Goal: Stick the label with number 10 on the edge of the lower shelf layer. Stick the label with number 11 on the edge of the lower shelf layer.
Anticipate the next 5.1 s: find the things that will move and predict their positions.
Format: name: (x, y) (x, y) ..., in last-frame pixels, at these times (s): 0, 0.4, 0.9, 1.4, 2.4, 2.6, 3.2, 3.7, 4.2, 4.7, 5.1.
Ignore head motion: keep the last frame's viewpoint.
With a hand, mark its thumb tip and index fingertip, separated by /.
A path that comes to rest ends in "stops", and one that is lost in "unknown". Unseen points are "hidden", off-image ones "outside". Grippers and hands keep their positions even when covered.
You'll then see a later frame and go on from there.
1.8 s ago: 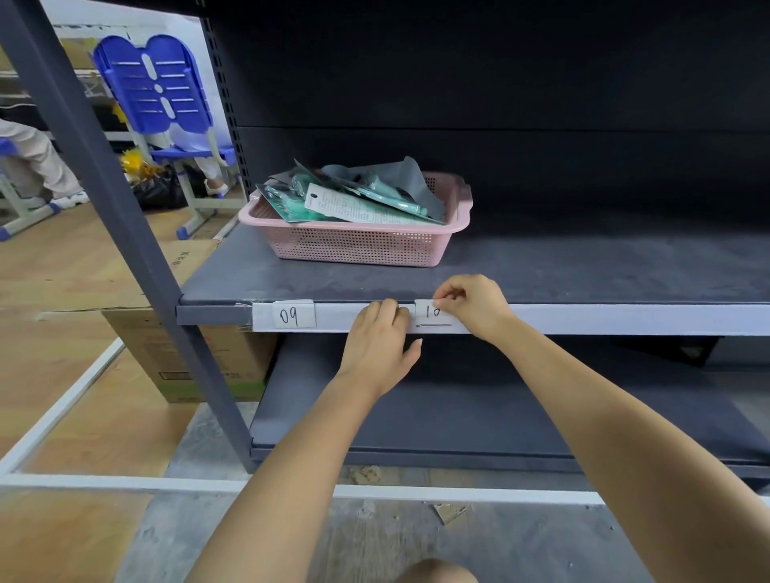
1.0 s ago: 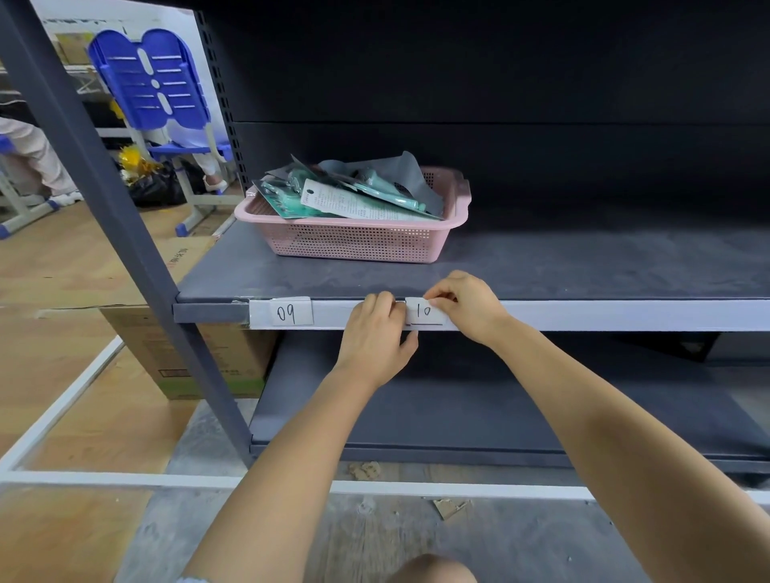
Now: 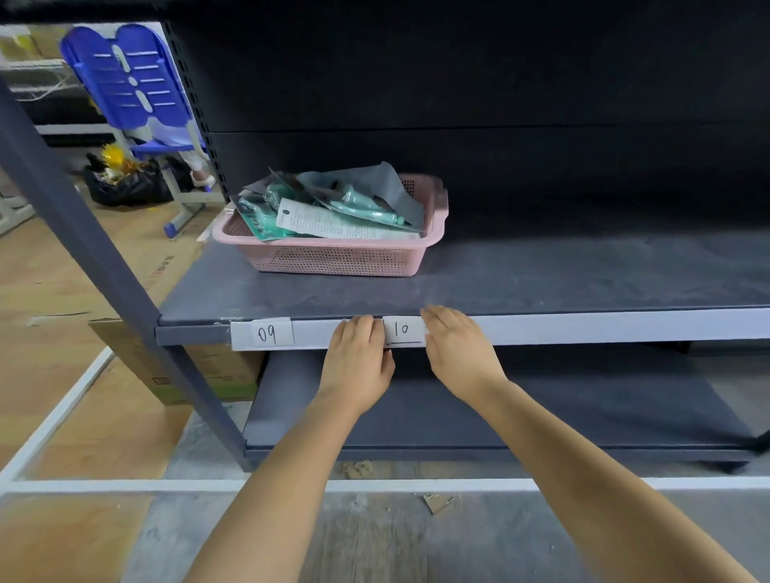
white paper label numbered 11: hidden outside outside outside outside outside outside outside outside (700, 266) (639, 288)
left hand: (381, 372)/(375, 348) (465, 248)/(454, 203) unknown
right hand: (434, 330)/(424, 300) (498, 238)/(479, 191) unknown

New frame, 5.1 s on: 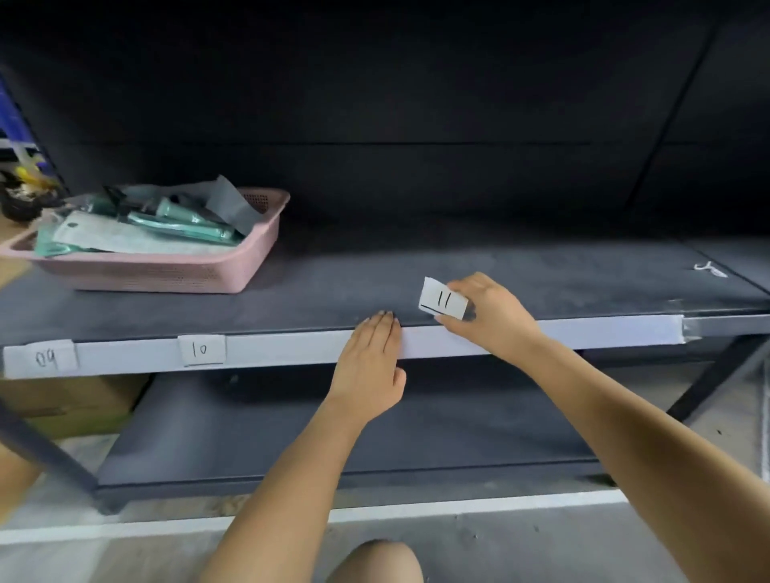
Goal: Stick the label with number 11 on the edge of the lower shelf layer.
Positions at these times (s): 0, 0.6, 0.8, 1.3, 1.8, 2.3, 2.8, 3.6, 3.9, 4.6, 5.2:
white paper label numbered 11: (443, 299) (433, 294) (430, 300) (430, 310) (430, 330) (430, 337) (428, 339) hidden hidden (430, 334) (430, 334)
left hand: (391, 373)/(386, 335) (411, 364)/(399, 339) (414, 365)/(397, 344) (415, 369)/(398, 351) (416, 361)/(402, 346) (415, 360)/(403, 343) (402, 359)/(402, 340) (428, 346)/(433, 318) (504, 316)/(508, 280) outside outside
right hand: (439, 314)/(443, 285) (428, 309)/(435, 282) (427, 317)/(433, 286) (442, 303)/(440, 301) (444, 323)/(439, 323) (462, 325)/(432, 318) (470, 336)/(429, 317) (470, 294)/(464, 268) (511, 280)/(501, 239) outside outside

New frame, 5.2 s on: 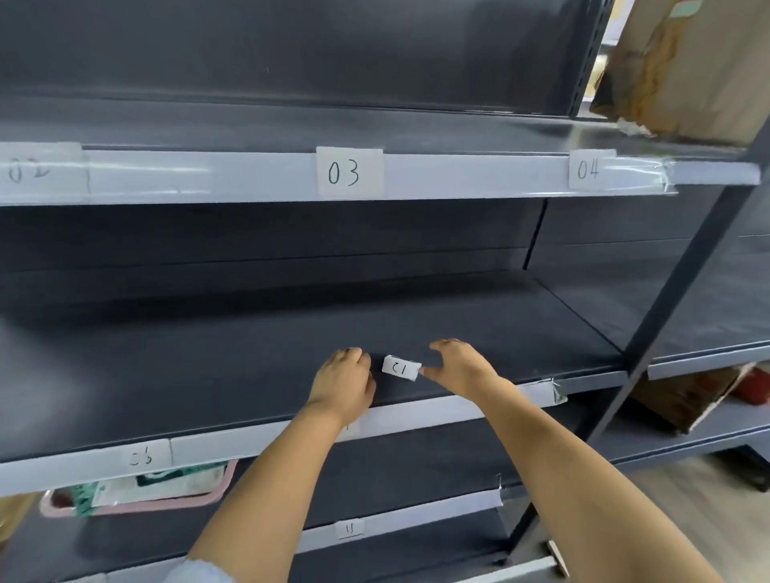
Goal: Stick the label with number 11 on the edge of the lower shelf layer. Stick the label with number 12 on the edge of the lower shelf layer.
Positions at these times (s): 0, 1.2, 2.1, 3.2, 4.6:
white paper label numbered 12: (402, 368) (397, 369) (507, 439) (501, 489) (476, 489)
left hand: (368, 365)/(365, 362) (349, 379)/(343, 371) (450, 439)/(442, 432) (470, 523)/(462, 509) (471, 520)/(457, 503)
right hand: (420, 364)/(432, 338) (405, 366)/(404, 357) (516, 430)/(509, 416) (509, 485)/(505, 483) (482, 484)/(480, 480)

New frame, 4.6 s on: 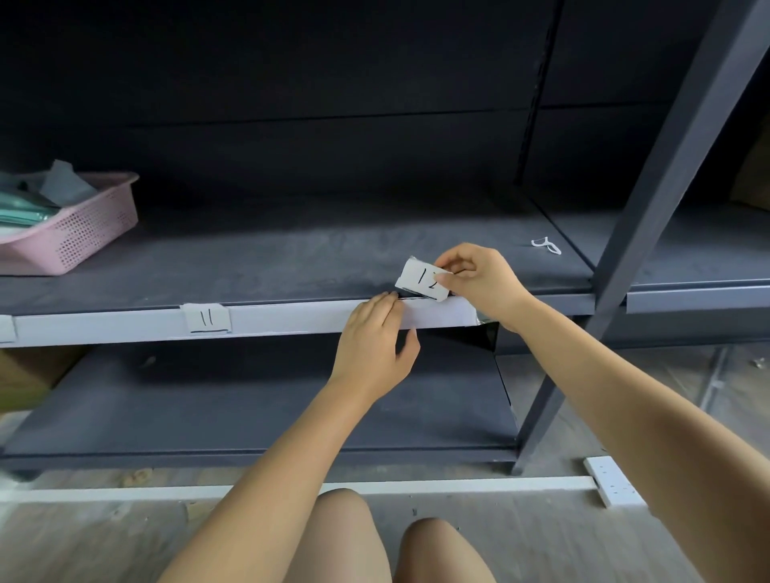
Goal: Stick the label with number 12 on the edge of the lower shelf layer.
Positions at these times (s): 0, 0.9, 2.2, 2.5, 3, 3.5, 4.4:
white paper label numbered 12: (423, 279) (433, 301) (430, 310) (434, 307) (432, 308) (433, 308) hidden
left hand: (408, 329)/(396, 313) (411, 330)/(398, 317) (410, 328)/(397, 312) (385, 319)/(393, 309) (396, 291)/(405, 291) (398, 289)/(406, 294) (351, 300)/(351, 294)
right hand: (437, 275)/(434, 267) (447, 287)/(440, 289) (469, 307)/(431, 292) (477, 285)/(455, 274) (457, 289)/(447, 295) (463, 290)/(452, 302) (396, 285)/(391, 265)

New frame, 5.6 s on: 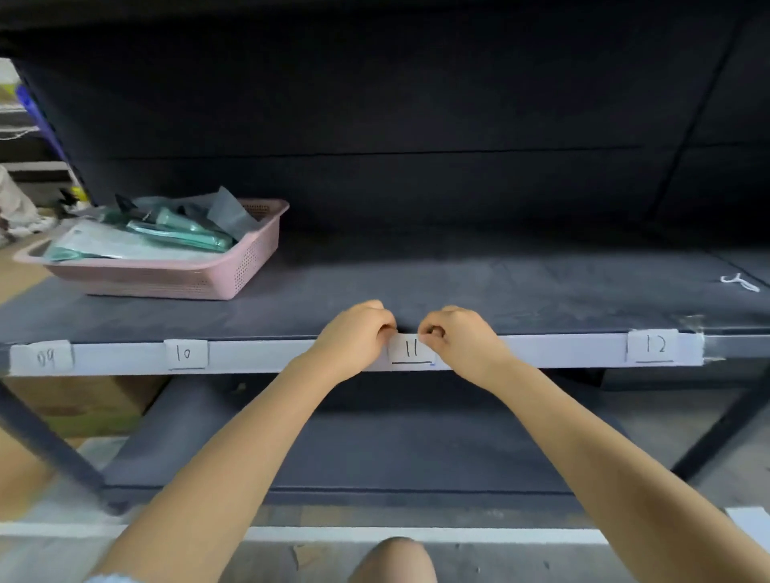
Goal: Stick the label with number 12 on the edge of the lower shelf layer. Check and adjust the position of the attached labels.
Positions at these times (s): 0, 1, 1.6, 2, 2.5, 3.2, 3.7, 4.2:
left hand: (387, 322)/(391, 332) (382, 328)/(384, 345) (271, 309)/(276, 317) (151, 339)/(162, 340) (145, 339)/(155, 341) (157, 340)/(168, 347) (148, 344)/(161, 348) (140, 350)/(154, 349)
right hand: (429, 329)/(423, 339) (433, 328)/(429, 341) (334, 328)/(333, 338) (257, 335)/(258, 343) (222, 333)/(224, 344) (213, 330)/(215, 339) (227, 347)/(213, 346) (220, 352)/(209, 346)

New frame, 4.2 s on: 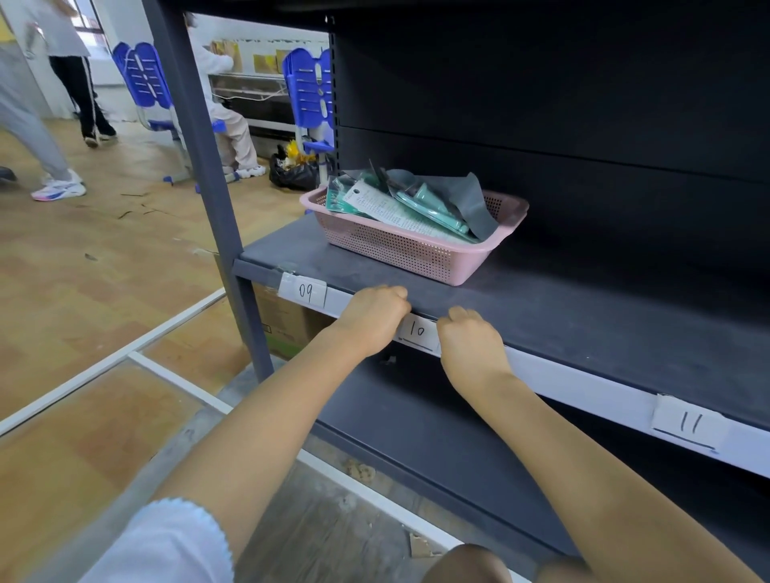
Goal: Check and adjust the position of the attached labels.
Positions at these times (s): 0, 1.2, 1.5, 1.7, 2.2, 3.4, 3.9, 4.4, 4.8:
left hand: (385, 311)/(392, 313) (263, 295)/(263, 305) (274, 278)/(274, 291) (285, 268)/(290, 275) (286, 270)/(292, 280) (288, 279)/(296, 278) (354, 276)/(344, 278) (349, 254)/(335, 267) (307, 111)/(307, 153)
right hand: (460, 340)/(445, 329) (363, 297)/(359, 307) (344, 280)/(341, 289) (330, 274)/(330, 280) (340, 281)/(331, 284) (345, 289)/(338, 282) (379, 285)/(382, 261) (363, 295)/(367, 261) (330, 202)/(323, 160)

